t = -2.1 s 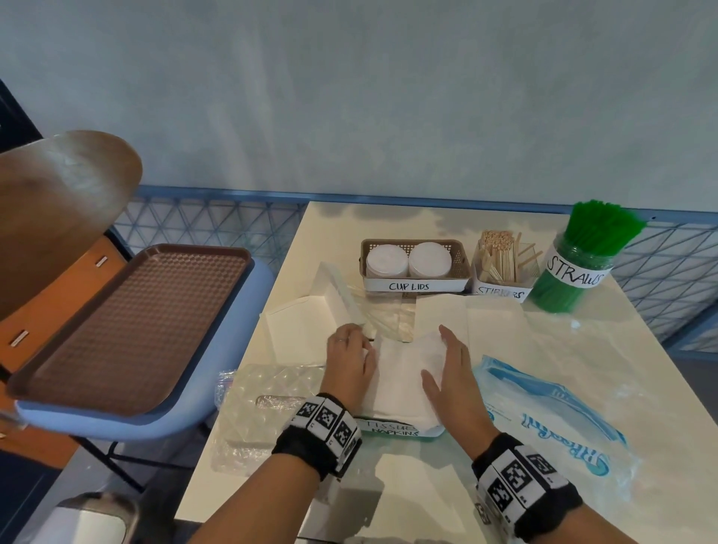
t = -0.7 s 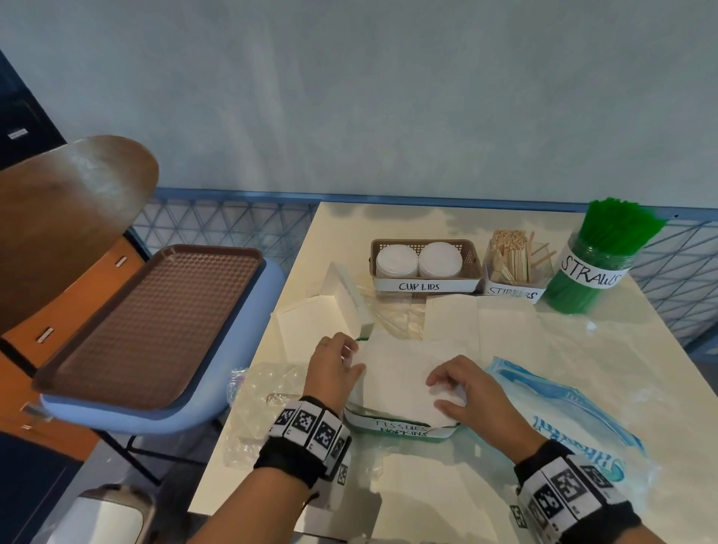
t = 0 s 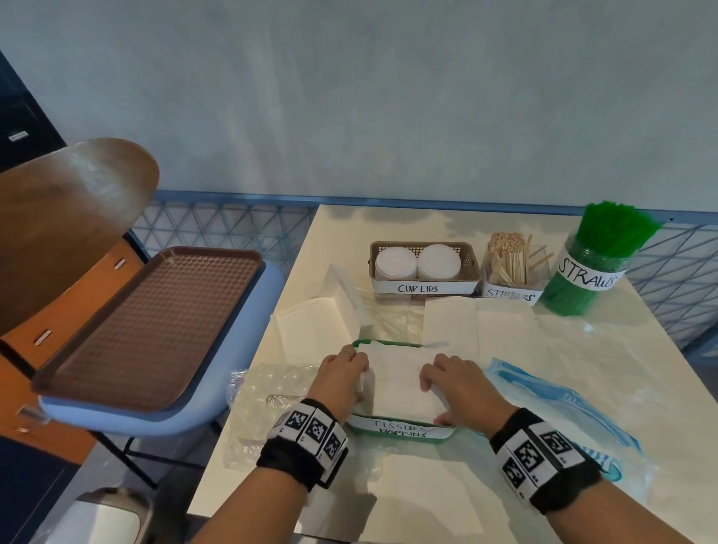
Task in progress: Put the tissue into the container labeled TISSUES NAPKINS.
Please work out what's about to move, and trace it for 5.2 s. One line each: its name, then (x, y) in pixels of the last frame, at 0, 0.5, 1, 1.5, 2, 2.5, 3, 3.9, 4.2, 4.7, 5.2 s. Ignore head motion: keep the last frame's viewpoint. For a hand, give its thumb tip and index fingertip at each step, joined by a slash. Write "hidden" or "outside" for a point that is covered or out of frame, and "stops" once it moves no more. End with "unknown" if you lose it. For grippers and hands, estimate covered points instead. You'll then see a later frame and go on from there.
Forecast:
stack of white tissues: (398, 382) (403, 383) (403, 378) (404, 380) (408, 346) (404, 380) (402, 381) (401, 385) (409, 389) stops
blue tissue packaging bag: (572, 424) (572, 424) (572, 424) (572, 424) (572, 424) (572, 424) (572, 424) (572, 424) (540, 427) (567, 432) (568, 438)
left hand: (365, 387)/(368, 360) (376, 350)/(370, 346) (364, 345)/(355, 351) (361, 371)/(363, 369) (357, 326)/(368, 317) (359, 360)/(351, 366) (382, 393)/(390, 363) (363, 379)/(371, 359) (483, 383)/(504, 368) (485, 432)/(502, 374) (485, 431)/(496, 369)
right hand: (425, 417)/(419, 379) (432, 355)/(424, 358) (436, 362)/(438, 356) (434, 384)/(435, 369) (461, 339)/(470, 358) (446, 375)/(466, 390) (419, 407)/(411, 357) (423, 393)/(417, 355) (531, 396)/(522, 397) (506, 436)/(520, 389) (519, 440)/(519, 393)

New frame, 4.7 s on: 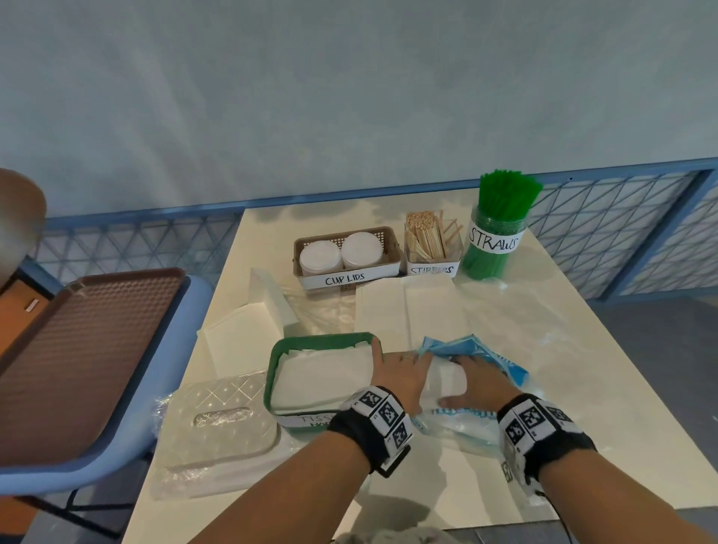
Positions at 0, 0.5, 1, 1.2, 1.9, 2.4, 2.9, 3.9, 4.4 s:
bunch of white tissues: (444, 384) (442, 390) (438, 398) (439, 401) (471, 333) (343, 312) (320, 363) (328, 376) (330, 379)
blue tissue packaging bag: (471, 389) (473, 394) (476, 397) (476, 400) (472, 412) (393, 379) stops
left hand: (415, 404)/(425, 347) (415, 404)/(419, 343) (403, 395)/(409, 339) (401, 390)/(411, 339) (432, 404)/(415, 335) (327, 293)/(321, 283) (293, 355)/(255, 332) (309, 386)/(292, 352) (307, 361)/(312, 351)
right hand: (436, 404)/(447, 357) (449, 405)/(447, 361) (448, 407)/(427, 368) (450, 407)/(443, 381) (474, 319)/(477, 304) (347, 306)/(348, 277) (360, 334)/(355, 326) (365, 382)/(347, 363) (342, 347)/(327, 326)

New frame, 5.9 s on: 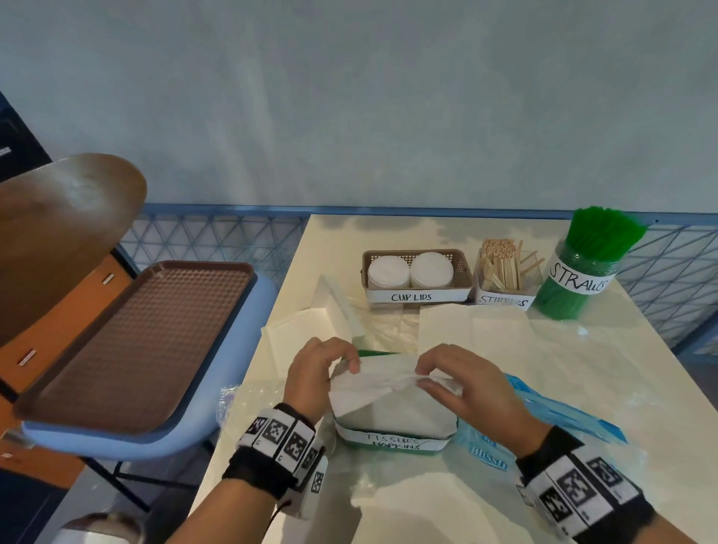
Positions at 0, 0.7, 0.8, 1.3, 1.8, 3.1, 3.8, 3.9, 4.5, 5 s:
bunch of white tissues: (390, 393) (394, 396) (394, 395) (395, 395) (397, 397) (403, 397) (375, 396) stops
cream quilted lid with slot: (258, 409) (258, 409) (258, 409) (258, 409) (258, 409) (258, 409) (304, 413) (296, 413) (275, 360) (409, 326)
left hand: (345, 377)/(355, 373) (372, 385)/(358, 385) (371, 381)/(362, 368) (347, 363)/(347, 372) (353, 364)/(350, 367) (362, 370)/(357, 359) (272, 374)/(264, 353) (254, 393)/(240, 382) (187, 329)/(203, 334) (355, 359)/(351, 352)
right hand: (416, 384)/(420, 380) (423, 377)/(431, 392) (419, 377)/(423, 386) (421, 380)/(430, 381) (437, 373)/(432, 376) (433, 381)/(424, 357) (300, 441)/(288, 422) (290, 450)/(282, 422) (251, 422)/(255, 366) (407, 385)/(403, 336)

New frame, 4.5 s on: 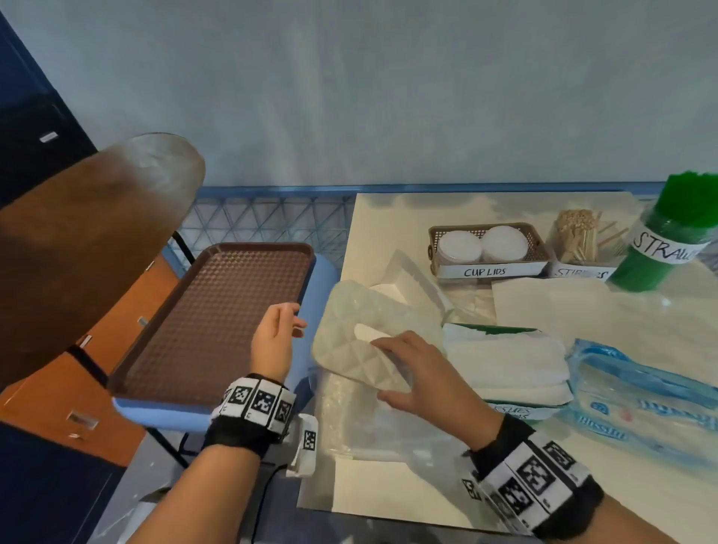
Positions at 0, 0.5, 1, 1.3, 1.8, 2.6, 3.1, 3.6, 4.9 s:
cream quilted lid with slot: (370, 334) (510, 298) (491, 333) (489, 338) (488, 352) (498, 356) (502, 363) (500, 367) (500, 371)
left hand: (290, 305)/(305, 309) (454, 331)/(447, 325) (446, 345)/(457, 318) (447, 337)/(453, 319) (449, 333)/(431, 306) (433, 330)/(434, 313) (445, 328)/(445, 313) (443, 335)/(447, 321) (446, 357)/(448, 320)
right hand: (374, 392)/(369, 339) (524, 355)/(514, 306) (515, 380)/(487, 332) (508, 387)/(483, 339) (500, 381)/(492, 348) (555, 341)/(549, 320) (558, 355)/(563, 333) (555, 353)/(556, 347) (560, 348)/(549, 327)

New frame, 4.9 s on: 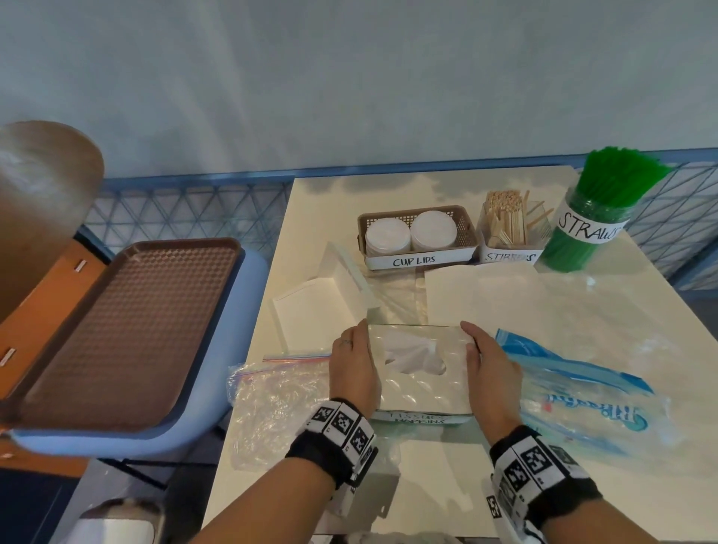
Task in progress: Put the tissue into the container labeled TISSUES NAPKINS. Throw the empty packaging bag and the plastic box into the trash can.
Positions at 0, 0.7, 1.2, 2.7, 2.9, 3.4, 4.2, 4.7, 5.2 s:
green container labeled TISSUES NAPKINS: (421, 414) (421, 414) (426, 409) (307, 225) (312, 231) stops
bunch of white tissues: (413, 353) (421, 358) (423, 353) (303, 188) (307, 198) stops
cream quilted lid with slot: (418, 368) (419, 376) (420, 368) (309, 201) (312, 209) stops
brown basket of cup lids: (416, 238) (416, 238) (416, 238) (416, 238) (416, 238) (411, 232) (409, 212) (409, 211) (410, 197)
left hand: (362, 358)/(366, 318) (390, 340)/(395, 346) (375, 337)/(373, 348) (286, 211)/(280, 200) (288, 217)/(280, 207) (304, 223)/(266, 220) (308, 223)/(267, 215) (309, 219)/(268, 213) (446, 173)/(449, 169)
right hand: (474, 342)/(466, 321) (445, 347)/(439, 355) (454, 347)/(466, 349) (320, 177)/(339, 196) (328, 190)/(339, 200) (407, 257)/(404, 248) (395, 225)/(400, 225) (396, 225)/(400, 223) (518, 179)/(519, 168)

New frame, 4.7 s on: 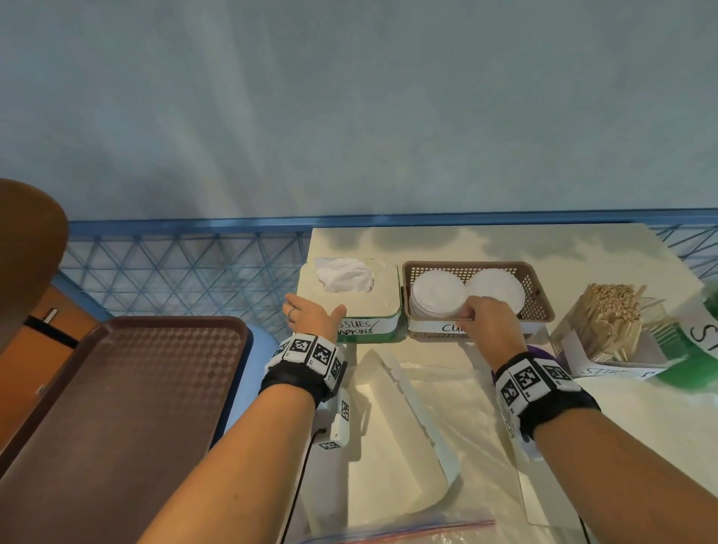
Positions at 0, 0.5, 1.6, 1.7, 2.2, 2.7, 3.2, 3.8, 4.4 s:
blue tissue packaging bag: outside outside outside outside outside outside outside (584, 501) (304, 474)
brown basket of cup lids: (473, 298) (511, 314) (480, 304) stops
clear box of wooden stirrers: (610, 331) (610, 331) (588, 304) (584, 298) (569, 289) (608, 295) (598, 303) stops
jar of green straws: (698, 340) (698, 340) (712, 303) (708, 297) (701, 289) (706, 293) stops
clear zip bag: (409, 533) (409, 533) (409, 533) (409, 533) (409, 533) (409, 533) (409, 533) (409, 533) outside
left hand: (341, 305)/(286, 294) (581, 295)/(581, 288) (614, 339)/(612, 329) (607, 330)/(605, 320) (597, 312)/(594, 308) (709, 362)/(676, 335) outside/(648, 541) outside (322, 543)/(318, 533)
right hand: (459, 319)/(463, 315) (697, 312)/(693, 293) outside outside outside outside outside outside outside/(407, 511)

